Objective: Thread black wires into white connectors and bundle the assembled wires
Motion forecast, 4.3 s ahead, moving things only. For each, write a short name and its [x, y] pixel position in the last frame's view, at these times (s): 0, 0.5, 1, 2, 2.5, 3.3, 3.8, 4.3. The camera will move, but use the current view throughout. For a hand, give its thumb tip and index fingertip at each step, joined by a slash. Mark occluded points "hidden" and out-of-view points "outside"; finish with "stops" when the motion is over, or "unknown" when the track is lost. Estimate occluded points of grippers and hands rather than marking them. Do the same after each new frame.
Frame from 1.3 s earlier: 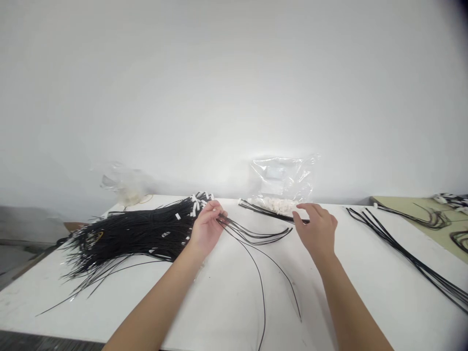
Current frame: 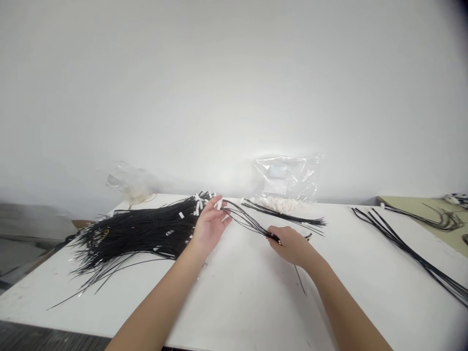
bundle of black wires: [250, 220] [253, 216] [251, 213] [250, 206] [295, 180] [386, 174] [376, 165] [298, 192]
left hand: [224, 212]/[221, 197] [227, 210]/[220, 194] [220, 206]/[211, 196] [213, 200]/[208, 198] [225, 205]/[222, 202] [227, 204]/[226, 204] [228, 204]/[227, 205] [227, 205]/[231, 208]
right hand: [272, 238]/[276, 244] [281, 229]/[282, 234] [280, 225]/[291, 236] [287, 221]/[289, 230] [326, 201]/[318, 207] [391, 203]/[375, 203] [391, 205]/[378, 210] [331, 214]/[328, 227]

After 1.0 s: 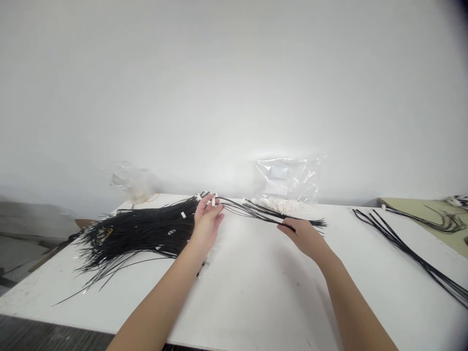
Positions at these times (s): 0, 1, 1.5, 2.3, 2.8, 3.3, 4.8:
bundle of black wires: [252, 214] [251, 206] [295, 181] [384, 176] [375, 167] [298, 193] [279, 198]
left hand: [222, 206]/[213, 196] [215, 200]/[210, 198] [227, 205]/[223, 202] [229, 204]/[228, 204] [230, 204]/[229, 205] [229, 205]/[233, 208] [249, 228]/[250, 228]
right hand: [281, 225]/[292, 236] [288, 221]/[290, 230] [327, 201]/[319, 207] [391, 204]/[375, 204] [391, 206]/[378, 211] [332, 215]/[328, 227] [301, 207]/[294, 204]

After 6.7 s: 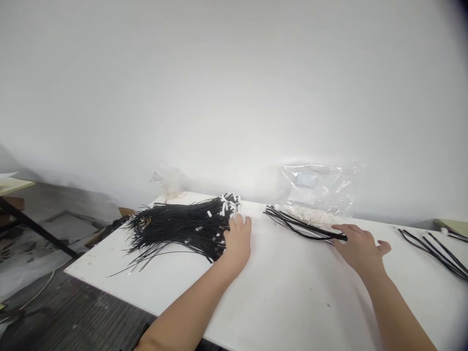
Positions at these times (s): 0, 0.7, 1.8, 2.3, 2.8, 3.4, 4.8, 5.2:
bundle of black wires with connector: hidden [247, 237] [314, 213] [315, 216] [315, 233] [301, 236] [322, 307] [290, 302]
left hand: [239, 237]/[248, 222] [279, 256]/[307, 258] [259, 233]/[275, 214] [288, 254]/[279, 221] [290, 271]/[294, 232] [288, 246]/[291, 230] [287, 241]/[291, 240] [284, 242]/[285, 244]
right hand: [340, 239]/[333, 228] [316, 233]/[313, 227] [370, 217]/[369, 215] [377, 220]/[375, 217] [389, 231]/[395, 234] [356, 223]/[367, 227] [290, 254]/[284, 240] [341, 236]/[339, 237]

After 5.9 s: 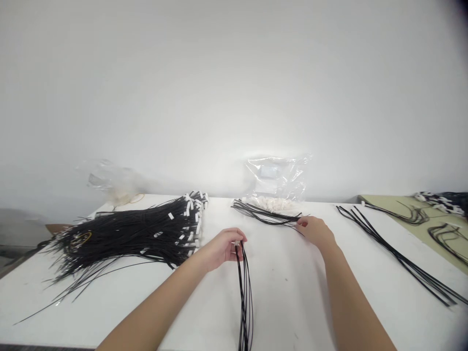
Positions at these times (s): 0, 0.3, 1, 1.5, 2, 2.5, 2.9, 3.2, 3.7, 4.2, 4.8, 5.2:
bundle of black wires with connector: [246, 295] [244, 296] [241, 294] [237, 295] [238, 292] [234, 294] [230, 294] stops
small white connector: hidden [314, 227] [246, 236] hidden hidden hidden [244, 230] stops
left hand: [243, 238]/[245, 240] [241, 241]/[243, 240] [245, 234]/[244, 238] [241, 234]/[240, 234] [241, 231]/[240, 231] [243, 230]/[241, 231] [245, 229]/[249, 228] stops
right hand: [298, 225]/[298, 226] [305, 225]/[304, 228] [251, 237]/[248, 238] [247, 240]/[246, 242] [246, 244]/[243, 247] [247, 242]/[241, 245] [245, 244]/[242, 248] [255, 229]/[252, 234] [326, 204]/[313, 205] [304, 200]/[292, 196] [254, 231]/[250, 238] [255, 233]/[251, 237]

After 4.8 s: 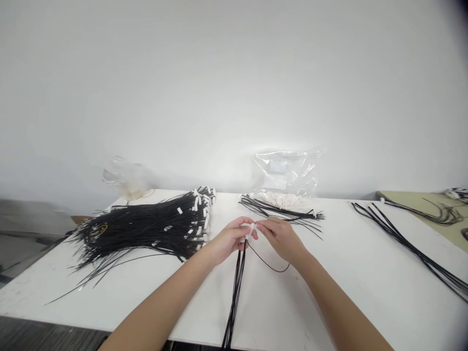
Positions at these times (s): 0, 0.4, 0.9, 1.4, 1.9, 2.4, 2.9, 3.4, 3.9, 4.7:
small white connector: [252, 226] [252, 226] [253, 227] [255, 228] [254, 228] hidden hidden hidden hidden [237, 222]
left hand: [252, 228]/[255, 225] [252, 227]/[255, 224] [254, 228]/[253, 228] [255, 229]/[254, 229] [255, 230]/[255, 230] [244, 221]/[243, 219] stops
right hand: [262, 227]/[258, 234] [264, 229]/[259, 233] [264, 230]/[263, 238] [262, 233]/[261, 242] [262, 232]/[261, 241] [250, 249]/[247, 253] [254, 244]/[249, 251] [258, 246]/[252, 250] [256, 244]/[249, 251] [294, 204]/[291, 204]

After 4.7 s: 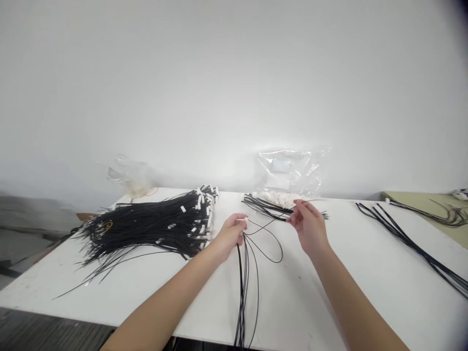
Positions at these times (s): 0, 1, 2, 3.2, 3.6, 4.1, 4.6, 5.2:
small white connector: [241, 220] [245, 220] [253, 222] stops
left hand: [247, 222]/[248, 218] [250, 220]/[251, 218] stops
right hand: [298, 203]/[295, 203] [267, 228]/[265, 231] [268, 227]/[267, 233] [266, 228]/[265, 234] [281, 213]/[277, 217] [292, 220]/[288, 221] [297, 207]/[294, 207] [299, 206]/[296, 205]

